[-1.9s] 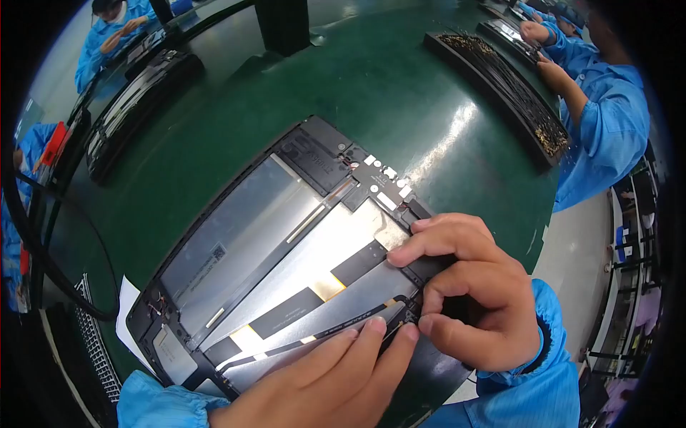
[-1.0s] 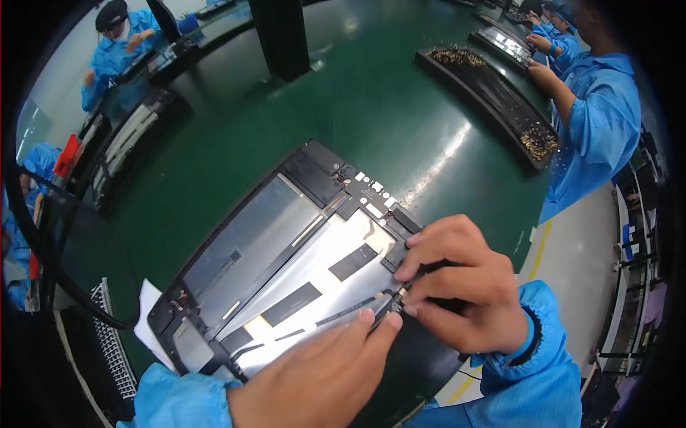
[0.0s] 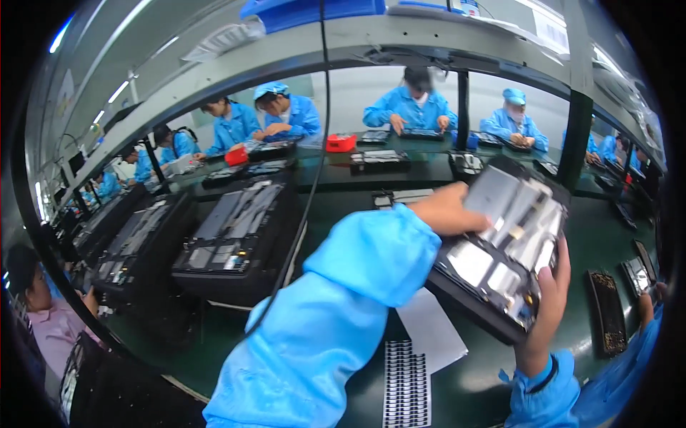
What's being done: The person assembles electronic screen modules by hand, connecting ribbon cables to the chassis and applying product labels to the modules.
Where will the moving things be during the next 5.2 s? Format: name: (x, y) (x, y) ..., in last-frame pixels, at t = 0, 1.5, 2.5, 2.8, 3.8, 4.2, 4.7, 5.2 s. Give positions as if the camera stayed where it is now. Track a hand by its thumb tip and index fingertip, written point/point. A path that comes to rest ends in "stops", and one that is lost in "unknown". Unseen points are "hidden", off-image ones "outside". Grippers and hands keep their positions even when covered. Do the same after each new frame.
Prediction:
open screen module on black foam tray: (502, 244) (232, 170) hidden hidden hidden hidden hidden hidden
open screen module on black foam tray: (405, 199) (385, 207) (498, 332) (492, 339) (480, 332) stops
partly used sheet of black labels: (407, 385) (407, 385) (411, 384) (409, 392) (393, 362) stops
left hand: (489, 224)/(470, 208) (357, 235)/(352, 235) (393, 394)/(404, 370) (394, 396)/(405, 375) (442, 402)/(464, 388) (460, 392)/(470, 385) (470, 390)/(481, 382) (468, 404)/(478, 392)
right hand: (549, 269)/(552, 235) (426, 210)/(437, 213) (569, 321)/(560, 309) (539, 350)/(542, 339) (509, 380)/(510, 376) (503, 382)/(506, 377) (508, 380)/(512, 372) (500, 385)/(504, 372)

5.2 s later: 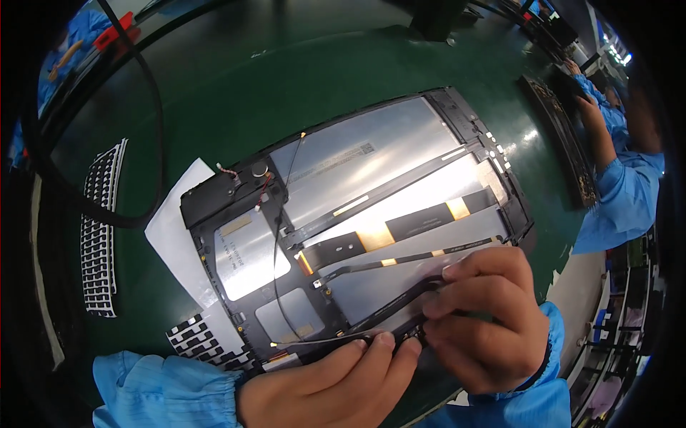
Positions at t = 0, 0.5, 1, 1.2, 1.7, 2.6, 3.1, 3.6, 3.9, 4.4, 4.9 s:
open screen module on black foam tray: (354, 225) (366, 233) (366, 233) (366, 233) (396, 215) (400, 196) (402, 192) (388, 201) (404, 190) (389, 193) (398, 211)
partly used sheet of black labels: (209, 342) (258, 377) (252, 361) (254, 357) (251, 362) stops
left hand: (381, 394)/(395, 360) (271, 426)/(288, 416) (268, 416)/(276, 397) (269, 412)/(281, 394) (411, 396)/(449, 368) (500, 294)/(505, 252) (499, 300)/(510, 259) (454, 338)/(468, 303) (493, 305)/(500, 256) (442, 331)/(473, 293) (363, 178)/(365, 120)
right hand: (437, 343)/(441, 327) (404, 398)/(402, 392) (307, 412)/(319, 416) (308, 414)/(318, 420) (540, 260)/(545, 256) (507, 279)/(514, 263) (504, 278)/(510, 263) (498, 281)/(509, 264) (501, 275)/(513, 258) (502, 260)/(503, 258) (476, 326)/(486, 304)

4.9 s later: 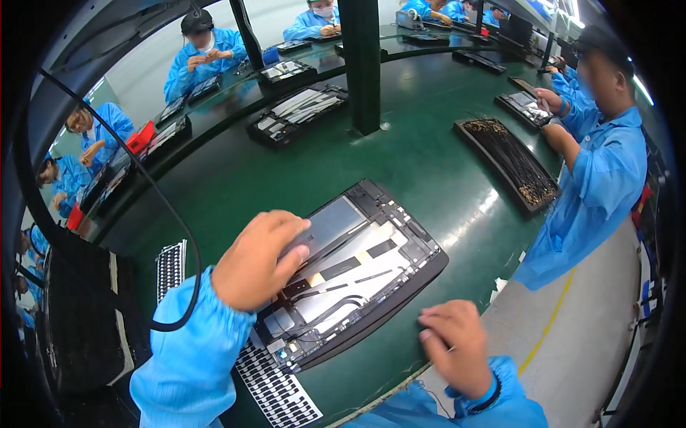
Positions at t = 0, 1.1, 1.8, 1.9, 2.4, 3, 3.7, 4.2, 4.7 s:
open screen module on black foam tray: (343, 267) (44, 266) (51, 312) (50, 314) (60, 291) (63, 214) (47, 238) (47, 244) (47, 244)
stack of black trays with one white layer: (86, 316) (86, 316) (86, 316) (86, 316) (94, 317) (96, 249) (78, 263) stops
partly used sheet of black labels: (273, 385) (273, 385) (273, 385) (273, 385) (273, 385) (273, 385) (273, 385) (273, 385) (266, 367)
blank white backing sheet: (219, 286) (219, 286) (219, 286) (219, 286) (219, 286) (219, 286) (219, 286) (219, 286) (276, 301)
left hand: (304, 254)/(302, 222) (31, 272)/(32, 250) (45, 326)/(42, 309) unknown
right hand: (426, 338)/(427, 319) (40, 229)/(48, 217) (48, 289)/(60, 250) (51, 241)/(61, 227) (144, 271)/(126, 241) (156, 263)/(158, 227) (114, 261)/(104, 227) (197, 236)/(192, 211) (299, 354)/(276, 326)

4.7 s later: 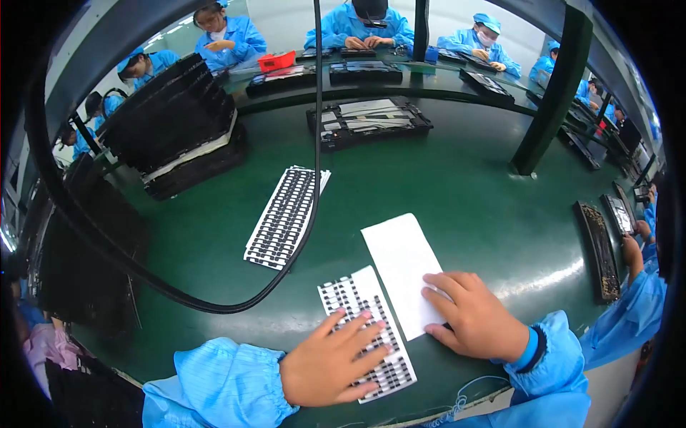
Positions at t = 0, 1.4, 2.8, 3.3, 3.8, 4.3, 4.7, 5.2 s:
open screen module on black foam tray: (368, 120) (349, 119) (471, 235) (471, 235) (471, 235) (470, 239) stops
partly used sheet of black labels: (367, 334) (363, 317) (396, 293) (405, 296) (402, 296) (389, 258) stops
left hand: (372, 385)/(388, 347) (322, 150)/(291, 124) (396, 288)/(402, 260) (395, 282)/(401, 252) (393, 282)/(395, 252) (401, 294)/(420, 265) (452, 313)/(463, 301) (454, 315)/(466, 300)
right hand: (431, 330)/(426, 294) (382, 115)/(402, 114) (473, 247)/(473, 241) (415, 252)/(419, 252) (405, 253)/(407, 250) (524, 270)/(525, 270) (497, 279)/(499, 278) (496, 280)/(499, 278)

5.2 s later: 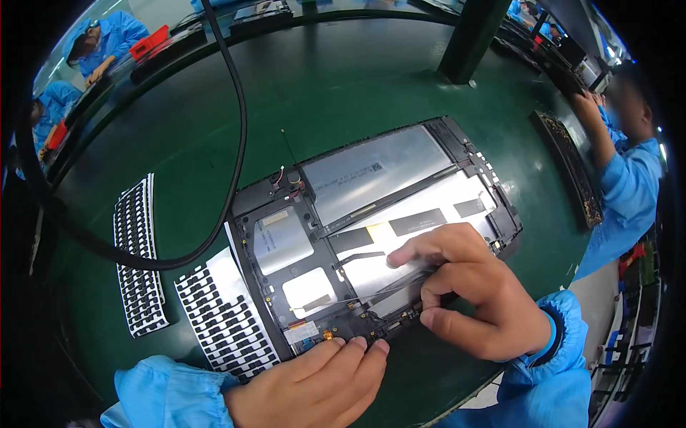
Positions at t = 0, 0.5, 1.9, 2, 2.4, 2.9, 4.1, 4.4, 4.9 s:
open screen module on black foam tray: (372, 232) (373, 233) (381, 229) (382, 215) (382, 215) (382, 215) (385, 224) (381, 226) (377, 225)
partly used sheet of black labels: (225, 316) (225, 316) (225, 316) (238, 345) (234, 341) (246, 350) hidden hidden hidden
left hand: (355, 388)/(373, 367) (360, 388)/(377, 366) (285, 374)/(290, 344) (246, 352)/(224, 305) (240, 345)/(213, 294) (230, 344)/(216, 293) (451, 324)/(473, 294) (450, 331)/(472, 302) (471, 319)/(483, 284)
right hand: (433, 317)/(438, 316) (429, 317)/(438, 316) (427, 321)/(423, 315) (355, 331)/(348, 325) (229, 298)/(237, 298) (231, 310)/(248, 309) (493, 281)/(499, 274) (503, 283)/(510, 269) (489, 286)/(495, 276)

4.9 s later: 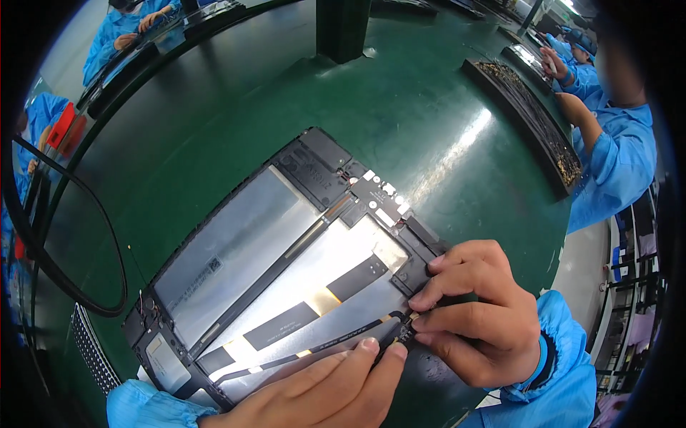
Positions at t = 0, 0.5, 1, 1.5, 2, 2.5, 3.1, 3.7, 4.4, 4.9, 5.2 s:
open screen module on black foam tray: (287, 278) (263, 265) (266, 286) (266, 286) (266, 286) (266, 286) (266, 286) (250, 289) (95, 422) (88, 403) (84, 419)
left hand: (394, 398)/(403, 358) (360, 390)/(395, 357) unknown
right hand: (427, 336)/(427, 332) (416, 312)/(423, 307) (460, 273)/(456, 259) (451, 295)/(449, 279) (463, 318)/(460, 303) (460, 350)/(458, 336) (414, 314)/(421, 301) (373, 232)/(390, 207) (133, 365)/(100, 317) (196, 352)/(185, 324) (211, 333)/(200, 318)

